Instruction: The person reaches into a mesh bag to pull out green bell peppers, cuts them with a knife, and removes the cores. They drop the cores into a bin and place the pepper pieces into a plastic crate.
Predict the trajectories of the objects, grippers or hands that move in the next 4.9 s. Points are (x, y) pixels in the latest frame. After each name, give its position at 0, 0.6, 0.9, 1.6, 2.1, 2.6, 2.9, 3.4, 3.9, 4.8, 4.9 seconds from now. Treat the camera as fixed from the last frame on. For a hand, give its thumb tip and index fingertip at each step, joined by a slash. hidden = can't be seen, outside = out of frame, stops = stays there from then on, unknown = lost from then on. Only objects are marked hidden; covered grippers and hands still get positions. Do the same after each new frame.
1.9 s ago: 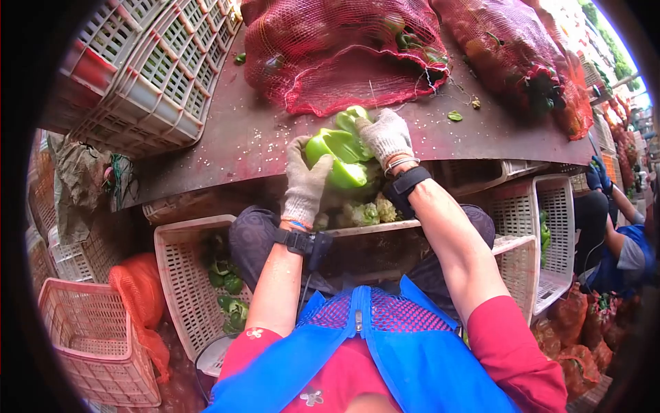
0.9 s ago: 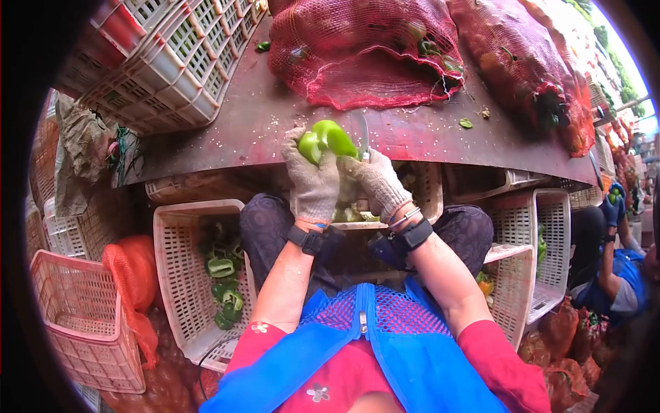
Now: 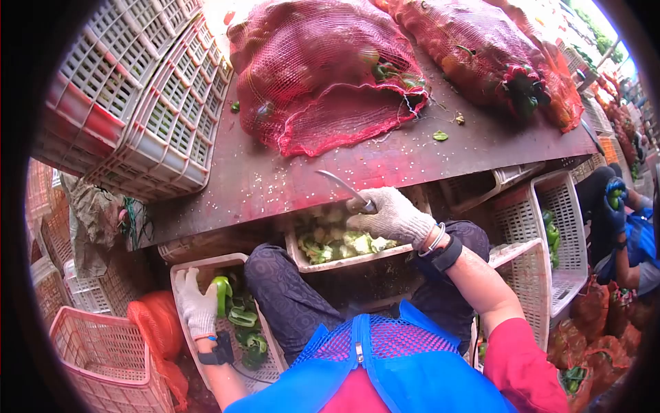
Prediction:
curved knife: (348, 190) (433, 132) (438, 134) (349, 156) (338, 176) (370, 192) (343, 142) (359, 118) (325, 168) (358, 172) (332, 187)
green bell pepper: (221, 295) hidden hidden (236, 308) (236, 308) (236, 308) (236, 308) (236, 308) (236, 308) hidden hidden
green bell pepper: hidden hidden (368, 105) (333, 178) (331, 168) (330, 164) (340, 172) (323, 192) (338, 203) (239, 308) (239, 308)
pale pepper core: hidden hidden hidden hidden hidden hidden hidden hidden hidden (336, 208) (323, 220)
left hand: (209, 284)/(193, 264) (387, 86)/(393, 72) (375, 93)/(379, 89) (341, 192)/(313, 160) (323, 174)/(302, 155) (311, 172)/(297, 156) (320, 189)/(309, 171) (304, 194)/(295, 174) (325, 193)/(322, 182) (215, 273)/(196, 254) (267, 254)/(258, 234)
right hand: (350, 224)/(354, 207) (410, 151)/(407, 146) (415, 154)/(412, 150) (340, 182)/(347, 168) (339, 200)/(346, 192) (367, 218)/(375, 214) (320, 175)/(346, 156) (355, 135)/(368, 129) (324, 205)/(331, 181) (332, 214)/(339, 184) (318, 234)/(327, 194)

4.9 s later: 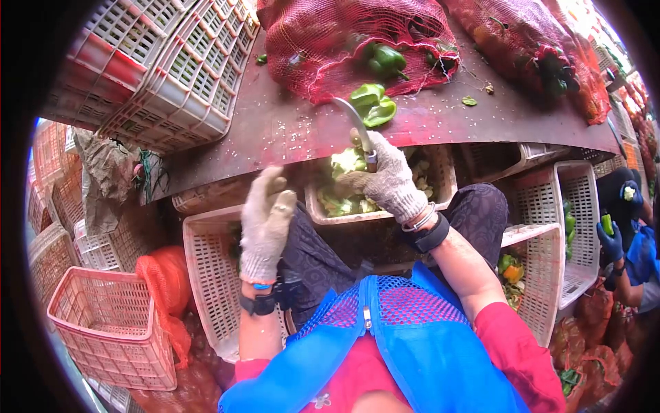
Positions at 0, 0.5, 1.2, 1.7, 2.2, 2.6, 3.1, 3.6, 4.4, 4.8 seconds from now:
curved knife: (360, 130) (380, 129) (369, 140) (296, 138) (373, 79) (279, 98) (492, 37) (514, 106) (408, 57) (424, 91)
green bell pepper: (386, 61) (386, 61) (386, 61) (386, 61) (386, 61) (386, 61) (386, 61) (386, 59) (377, 85) (342, 126)
green pepper half: (372, 105) (372, 105) (372, 105) (372, 105) (363, 104) (220, 284) (220, 284) hidden hidden hidden
pale pepper core: (349, 163) (374, 152) (365, 161) (270, 230) (207, 281) (188, 321) (287, 185) hidden hidden hidden
left hand: (287, 193)/(278, 174) (360, 147)/(373, 147) (347, 156)/(364, 161) (331, 171)/(338, 165) (192, 274)/(202, 276) (176, 319)/(185, 317) (290, 186)/(293, 175) (400, 83)/(384, 54) (385, 88)/(363, 78) (347, 133)/(324, 108)
right hand: (342, 177)/(354, 138) (368, 157)/(370, 148) (360, 163)/(365, 151) (300, 171)/(304, 152) (366, 106)/(370, 106) (273, 147)/(280, 136) (472, 75)/(468, 70) (505, 131)/(505, 122) (392, 90)/(400, 80) (420, 128)/(428, 121)

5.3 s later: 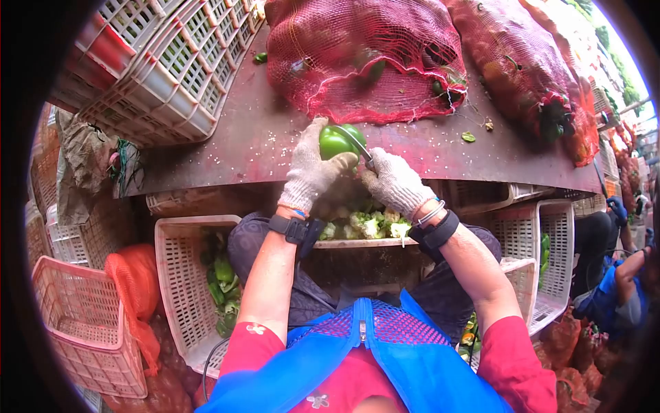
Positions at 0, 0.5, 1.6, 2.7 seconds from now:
curved knife: (358, 147) (383, 124) (329, 135) (392, 158)
green bell pepper: (341, 144) (355, 141) (329, 176) (187, 246)
left hand: (347, 156)/(323, 120) (362, 152)/(339, 123) (344, 195)/(331, 176) (204, 275)/(187, 248)
right hand: (366, 167)/(374, 164) (372, 151)/(387, 149) (321, 174)/(336, 158) (384, 197)/(388, 188)

